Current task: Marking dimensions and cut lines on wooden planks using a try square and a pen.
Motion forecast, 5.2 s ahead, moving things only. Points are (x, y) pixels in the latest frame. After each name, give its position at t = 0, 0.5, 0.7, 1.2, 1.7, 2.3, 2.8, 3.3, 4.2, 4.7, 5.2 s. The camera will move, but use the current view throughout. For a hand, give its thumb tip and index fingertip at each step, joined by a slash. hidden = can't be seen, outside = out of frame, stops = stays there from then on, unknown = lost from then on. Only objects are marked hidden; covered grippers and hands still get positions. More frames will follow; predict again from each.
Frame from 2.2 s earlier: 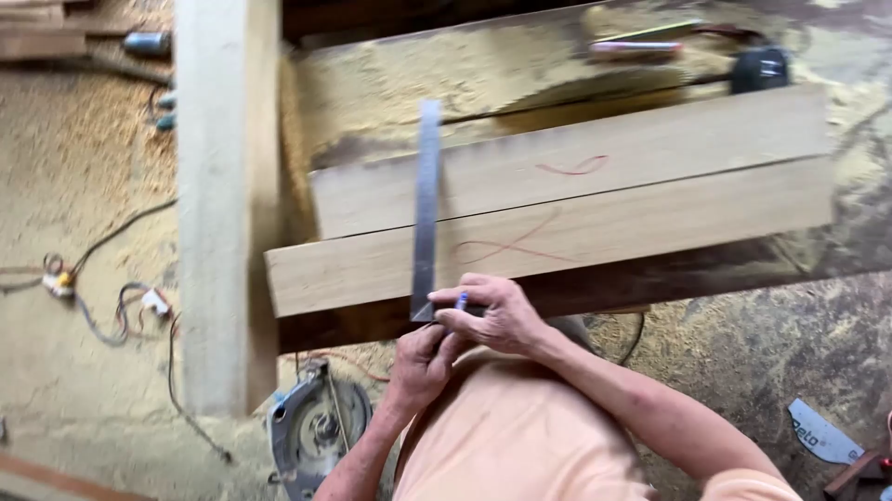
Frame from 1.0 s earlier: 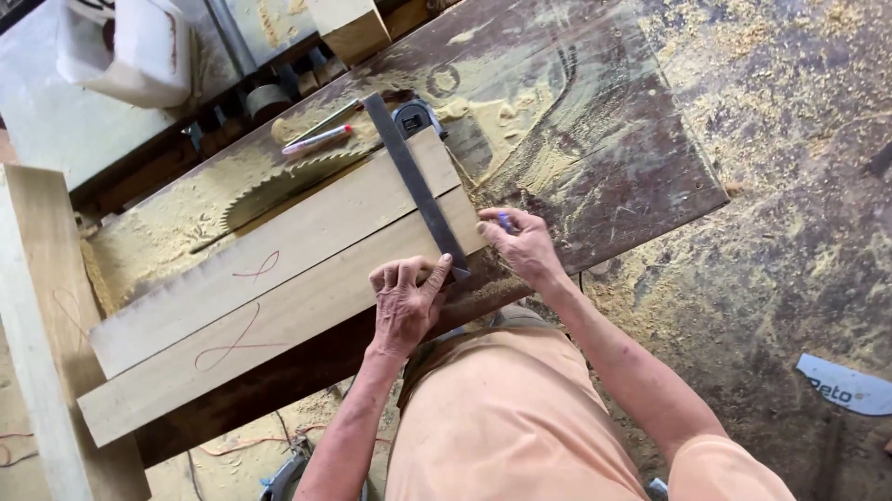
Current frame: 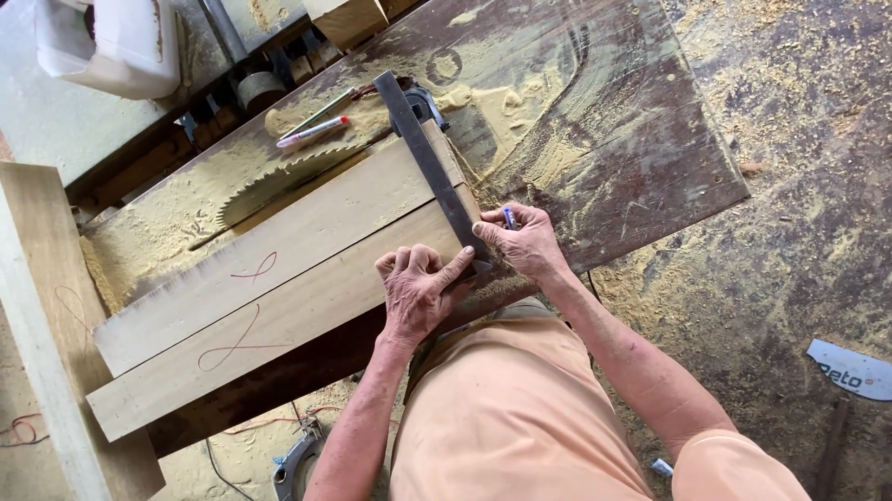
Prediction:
metal try square: (435, 178) (436, 175) (433, 175) (434, 172) (433, 173) (432, 171) (434, 170) (249, 316) (52, 420) (74, 446) (220, 479)
blue and white pen: (509, 217) (515, 212) (544, 206) (504, 213) (481, 216) (481, 211) (529, 282) (580, 227) (520, 159) (553, 230) (667, 332)
long wooden plank with large red loop mark: (293, 310) (293, 310) (293, 310) (293, 310) (293, 310) (293, 310) (293, 310) (293, 310) (328, 304) (342, 351) (322, 336)
left hand: (470, 285)/(474, 250) (473, 282)/(473, 249) (469, 281)/(471, 250) (468, 281)/(470, 251) (469, 278)/(469, 250) (467, 281)/(470, 250) (467, 282)/(470, 252) (224, 405)/(232, 403) (109, 426)/(105, 432) (141, 453)/(134, 455) (259, 488)/(242, 481)
right hand: (473, 226)/(484, 217) (480, 221)/(487, 210) (559, 175)/(520, 181) (493, 213)/(484, 203) (469, 210)/(458, 207) (469, 211)/(456, 208) (516, 288)/(503, 287) (555, 233)/(539, 229) (496, 163)/(514, 171) (526, 236)/(527, 233) (643, 315)/(625, 311)

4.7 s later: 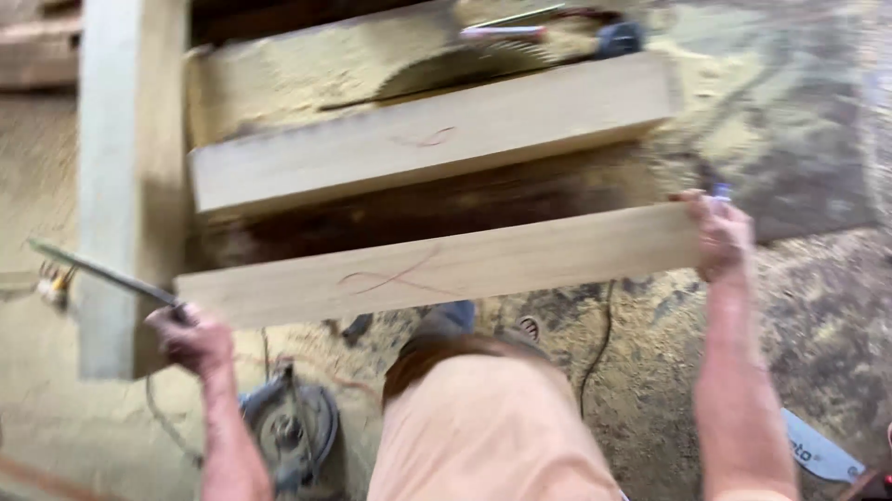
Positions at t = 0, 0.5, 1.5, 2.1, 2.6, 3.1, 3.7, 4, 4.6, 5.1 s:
metal try square: (118, 278) (357, 332) (685, 270) (693, 270) stops
blue and white pen: (721, 196) (796, 320) (732, 369) (703, 327) (693, 319) (690, 315) (677, 299) (685, 303) (705, 313) (724, 314)
long wooden plank with large red loop mark: (446, 266) (416, 240) stops
left hand: (185, 313)/(176, 313) (386, 358)/(376, 342) (676, 273)/(659, 271) (686, 276)/(664, 272) (691, 276)/(671, 273) stops
right hand: (688, 196)/(683, 196) (776, 299)/(756, 294) (724, 350)/(721, 339) (699, 316)/(700, 302) (690, 307)/(692, 293) (690, 304)/(691, 291) (673, 287)/(679, 273) (682, 294)/(685, 278) (701, 303)/(703, 287) (717, 300)/(719, 286)

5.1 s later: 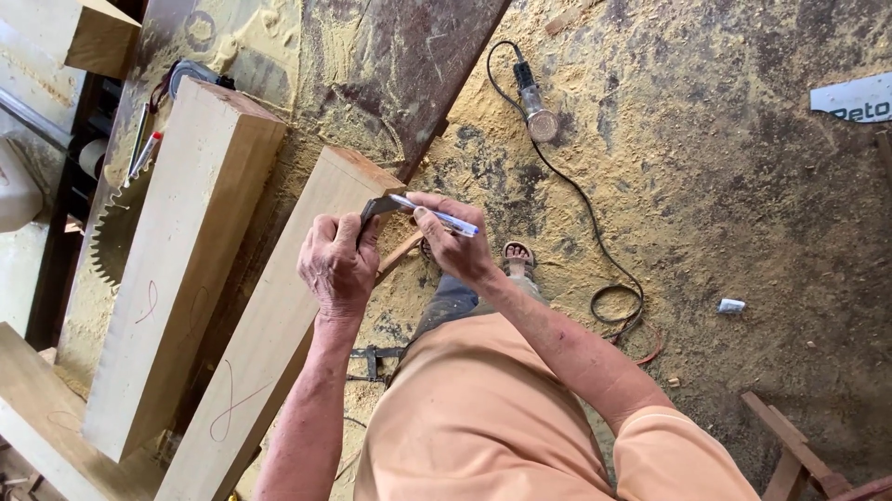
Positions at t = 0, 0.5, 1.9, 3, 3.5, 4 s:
metal try square: (378, 205) (378, 205) (457, 292) (423, 271) (398, 219) (444, 262)
blue and white pen: (436, 214) (450, 211) (479, 284) (456, 263) (490, 248) (513, 241)
left hand: (377, 215)/(359, 231) (376, 215)/(359, 231) (452, 310)/(439, 303) (432, 305)/(410, 272) (380, 243)/(376, 240) (395, 281)/(394, 282)
right hand: (415, 212)/(406, 200) (430, 206)/(421, 193) (462, 302)/(456, 271) (434, 276)/(432, 256) (475, 238)/(468, 224) (491, 227)/(482, 212)

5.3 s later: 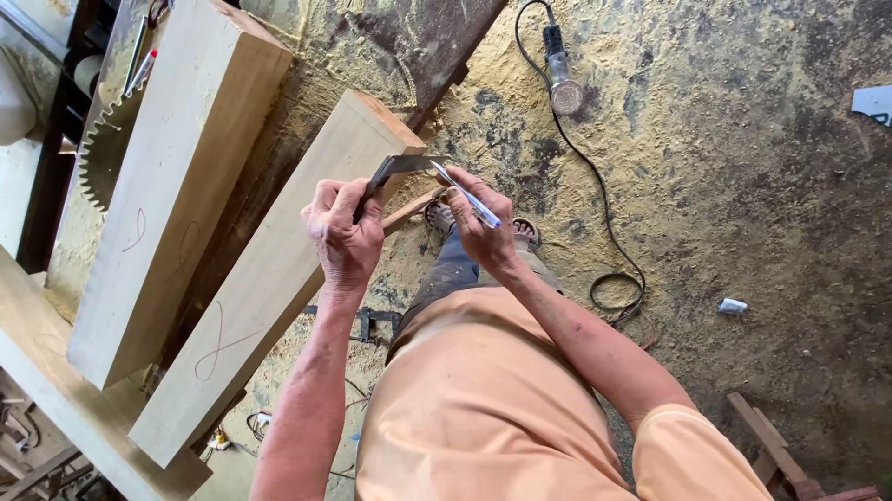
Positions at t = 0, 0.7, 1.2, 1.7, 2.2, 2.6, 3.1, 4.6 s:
metal try square: (396, 164) (395, 163) (393, 163) (397, 164) (393, 162) (427, 254) (409, 296) (240, 477)
blue and white pen: (467, 196) (456, 191) (449, 193) (462, 188) (452, 187) (466, 231) (457, 260) outside
left hand: (379, 187)/(374, 190) (379, 188)/(372, 188) (378, 186)/(370, 186) (378, 187)/(371, 188) (379, 185)/(373, 187) (420, 263)/(423, 266) (403, 348)/(374, 318) outside/(196, 494)
right hand: (450, 189)/(444, 168) (442, 183)/(438, 160) (433, 182)/(425, 159) (447, 180)/(439, 160) (433, 177)/(423, 158) (427, 256)/(434, 214) (444, 280)/(427, 261) (230, 486)/(222, 475)

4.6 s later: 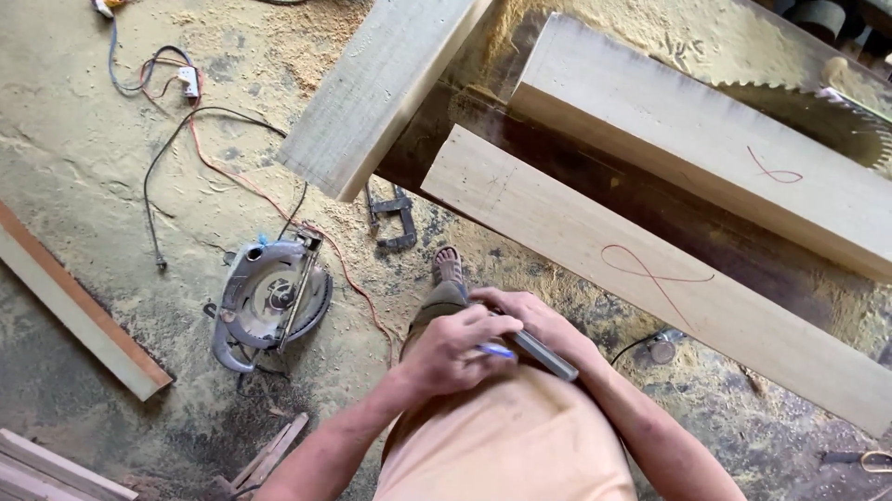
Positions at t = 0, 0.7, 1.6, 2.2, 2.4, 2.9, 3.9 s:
metal try square: (541, 352) (532, 258) (511, 251) stops
blue and white pen: (492, 349) (471, 269) (412, 182) (416, 278) (419, 279) (416, 272) (429, 266)
left hand: (517, 360)/(522, 316) (480, 273)/(488, 267) (428, 177)/(434, 165) (439, 268)/(442, 263) (440, 266)/(444, 258) (435, 257)/(442, 248) (443, 258)/(450, 247)
right hand: (493, 323)/(469, 286) (541, 271)/(523, 258) (523, 255)/(520, 248) (519, 257)/(527, 252) (519, 259)/(525, 252) (518, 258)/(525, 257) (519, 258)/(525, 261)

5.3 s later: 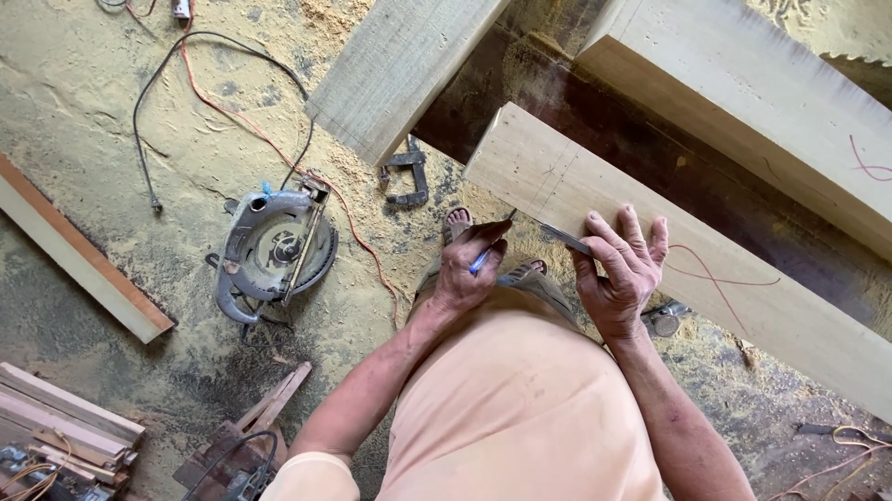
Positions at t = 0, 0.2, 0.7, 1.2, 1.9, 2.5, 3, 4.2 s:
metal try square: (563, 238) (563, 237) (776, 373) outside outside outside (650, 271) (541, 218)
blue and white pen: (486, 250) (486, 262) (491, 119) (476, 80) (552, 52) (523, 76) (434, 268) (463, 287)
long wooden plank with large red loop mark: (687, 267) (687, 267) (703, 276) (669, 270) (708, 252) (701, 275) (705, 265) (705, 265)
left hand: (503, 244)/(510, 225) (504, 254)/(516, 237) (497, 136)/(513, 102) (464, 84)/(477, 60) (570, 33)/(573, 41) (543, 68)/(545, 62) (437, 262)/(439, 233) (479, 287)/(488, 263)
right hand: (572, 241)/(580, 248) (571, 241)/(579, 247) (876, 396)/(845, 395) outside outside outside (738, 291)/(719, 287) (574, 244)/(589, 234)

